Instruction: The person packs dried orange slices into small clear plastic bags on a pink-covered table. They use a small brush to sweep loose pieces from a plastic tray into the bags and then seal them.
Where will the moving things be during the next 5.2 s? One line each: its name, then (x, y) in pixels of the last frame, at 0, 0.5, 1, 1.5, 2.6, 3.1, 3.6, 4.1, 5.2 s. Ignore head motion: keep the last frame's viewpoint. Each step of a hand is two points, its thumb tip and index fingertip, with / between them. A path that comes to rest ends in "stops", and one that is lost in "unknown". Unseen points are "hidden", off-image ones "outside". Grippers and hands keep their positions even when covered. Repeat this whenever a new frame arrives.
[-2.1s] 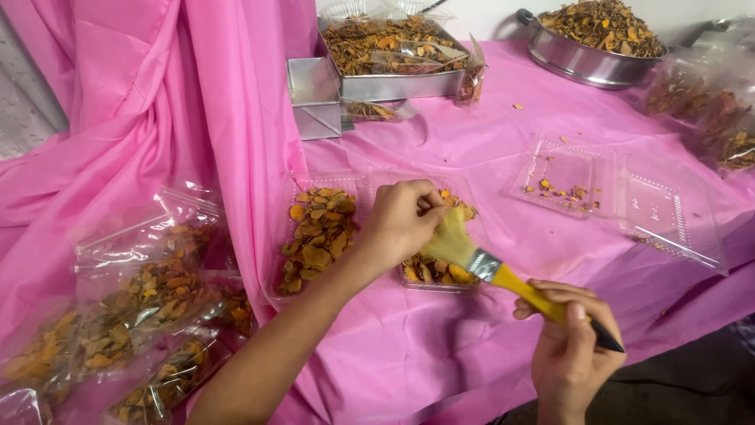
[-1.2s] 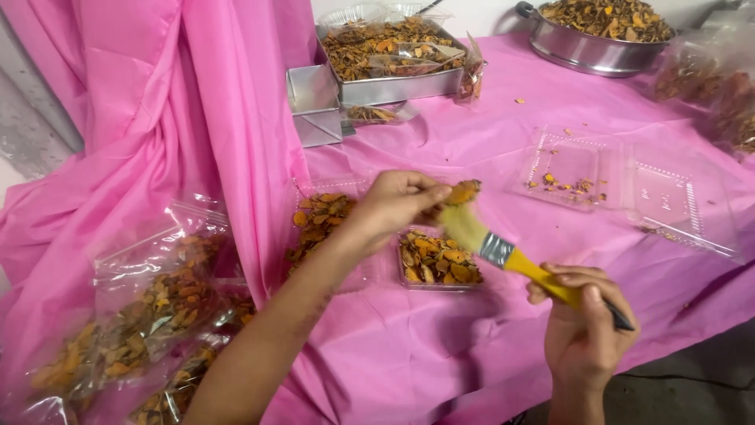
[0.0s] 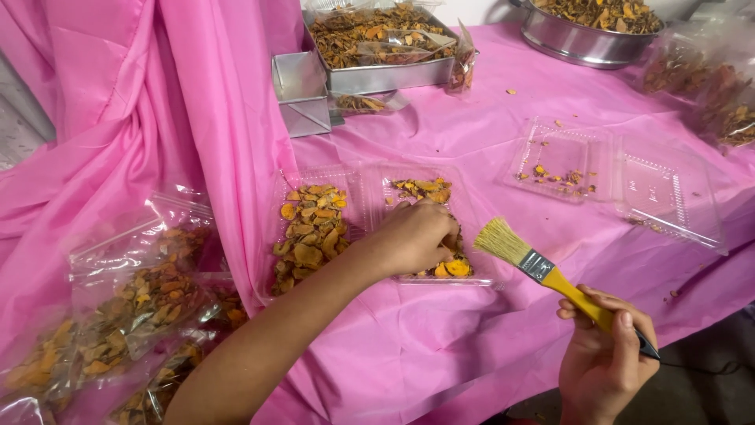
yellow-handled paintbrush: (552, 279) (528, 243) (512, 253) (559, 259) (574, 292) (496, 273) (536, 270) (564, 284) (541, 285)
pale round dried slice: hidden hidden (433, 202) (425, 189) hidden hidden hidden hidden hidden
small dried orange slice: hidden hidden hidden hidden hidden (431, 208) (425, 166) hidden hidden
bright round dried orange slice: (458, 268) (458, 268) (458, 268) (458, 268) (458, 268) (458, 268) (458, 268) (458, 268) (446, 241)
left hand: (445, 251)/(441, 249) (433, 210)/(436, 208) (428, 208)/(432, 201) (420, 182)/(424, 185) (414, 237)/(425, 229) (429, 221)/(428, 209) (424, 178)/(423, 176) (431, 232)/(456, 225) (432, 249)/(452, 238)
right hand: (621, 317)/(599, 310) (582, 292)/(562, 282) (585, 289)/(566, 281) (628, 296)/(602, 285) (650, 330)/(620, 317) (562, 301)/(542, 295) (604, 317)/(581, 306) (639, 327)/(613, 313) (611, 321)/(586, 311)

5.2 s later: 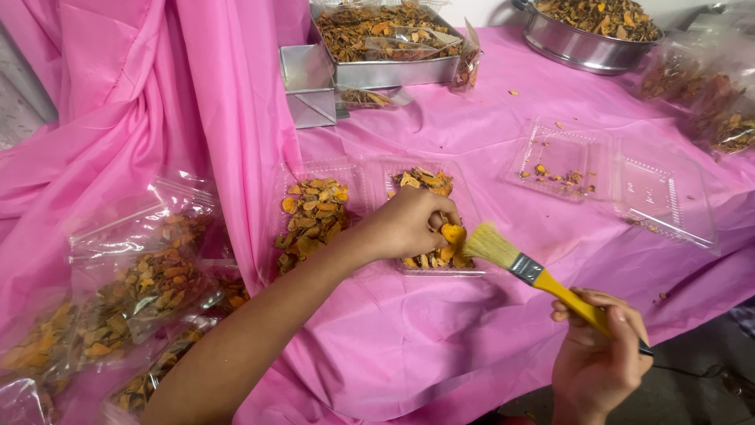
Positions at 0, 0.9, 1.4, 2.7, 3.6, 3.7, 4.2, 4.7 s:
yellow-handled paintbrush: (544, 280) (511, 265) (535, 255) (570, 311) (513, 266) (511, 257) (537, 246) (536, 264)
bright round dried orange slice: (453, 234) (441, 204) (447, 206) hidden hidden hidden hidden hidden
yellow dried slice: hidden hidden hidden (461, 255) (432, 206) (431, 205) hidden hidden
left hand: (437, 242)/(457, 232) (438, 212)/(444, 198) (441, 209)/(445, 192) (458, 263)/(466, 249) (424, 224)/(455, 202) (435, 223)/(454, 199) (405, 179)/(428, 167) (405, 242)/(443, 243)
right hand: (612, 316)/(587, 306) (572, 304)/(550, 294) (590, 301)/(568, 289) (644, 351)/(614, 332) (577, 299)/(557, 287) (582, 294)/(560, 281) (598, 289)/(577, 273) (601, 304)/(577, 288)

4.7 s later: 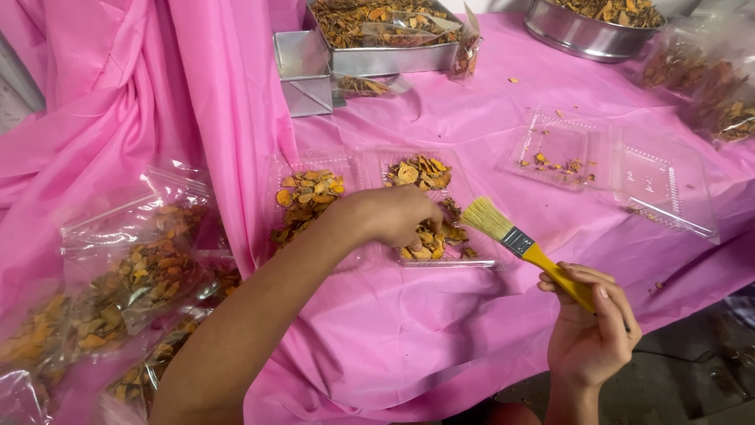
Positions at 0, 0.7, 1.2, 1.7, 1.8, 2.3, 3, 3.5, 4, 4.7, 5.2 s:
yellow-handled paintbrush: (533, 254) (504, 264) (503, 262) (505, 262) (504, 264) (548, 256) (544, 277) (538, 274) (524, 263) (557, 258) (554, 267)
tan dried slice: hidden hidden hidden hidden hidden hidden hidden (436, 230) (445, 202) hidden hidden
left hand: (401, 232)/(440, 234) (437, 206)/(443, 204) (435, 199)/(442, 192) (445, 192)/(446, 178) (445, 191)/(445, 178) (424, 167)/(428, 166) (410, 247)/(446, 245) (425, 236)/(441, 219) (441, 217)/(445, 187) (415, 171)/(407, 170) (443, 258)/(465, 247)
right hand: (598, 293)/(574, 277) (576, 298)/(550, 284) (576, 306)/(552, 296) (581, 305)/(555, 294) (579, 309)/(554, 299) (619, 301)/(594, 284) (619, 313)/(588, 298) (613, 307)/(582, 294) (601, 307)/(577, 292) (626, 299)/(598, 286) (625, 306)/(597, 292)

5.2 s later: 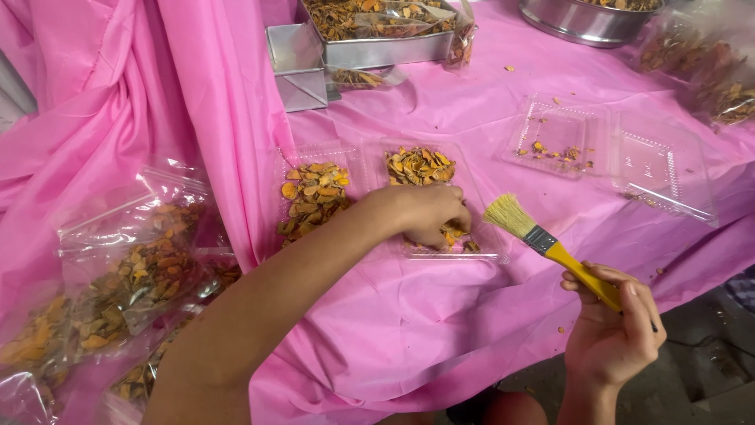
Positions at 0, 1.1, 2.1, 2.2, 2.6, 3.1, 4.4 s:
yellow-handled paintbrush: (556, 253) (525, 251) (549, 222) (550, 230) (538, 245) (501, 267) (496, 270)
left hand: (444, 248)/(466, 236) (419, 222)/(425, 227) (413, 168)/(418, 155) (403, 175)/(410, 141) (407, 230)/(425, 233) (427, 193)/(437, 195) (435, 205)/(433, 208)
right hand: (627, 290)/(598, 277) (595, 279)/(566, 269) (621, 271)/(596, 254) (625, 275)/(598, 257) (611, 285)/(583, 268) (576, 295)/(554, 285) (572, 302)/(551, 289)

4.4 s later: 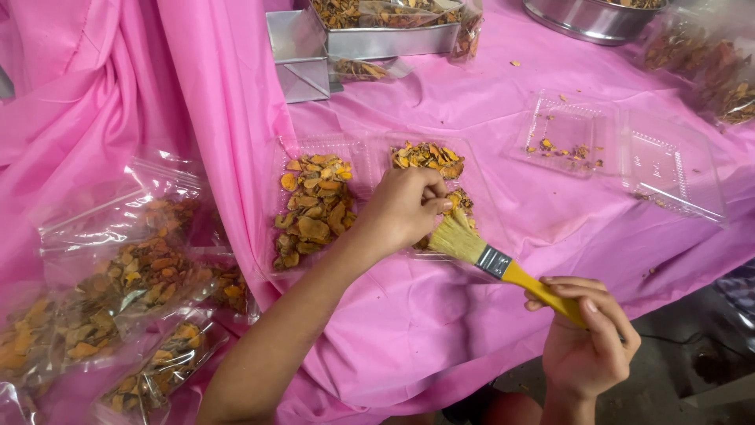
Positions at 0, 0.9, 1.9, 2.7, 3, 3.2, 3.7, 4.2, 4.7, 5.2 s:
yellow-handled paintbrush: (512, 273) (541, 244) (550, 274) (537, 258) (526, 264) (530, 258) (533, 265) (549, 267) (544, 271) (517, 265)
left hand: (448, 203)/(446, 207) (462, 204)/(463, 204) (398, 230)/(414, 240) (465, 205)/(472, 205) (464, 202)/(468, 201) (456, 196)/(463, 195) (427, 177)/(436, 167) (423, 235)/(435, 235) (411, 239)/(429, 254) (457, 205)/(464, 197)
right hand: (593, 307)/(570, 293) (619, 286)/(587, 276) (629, 306)/(592, 292) (612, 299)/(582, 278) (602, 302)/(574, 287) (605, 292)/(583, 278) (603, 300)/(577, 284) (617, 306)/(593, 293) (617, 306)/(590, 294) (600, 299)/(572, 283)

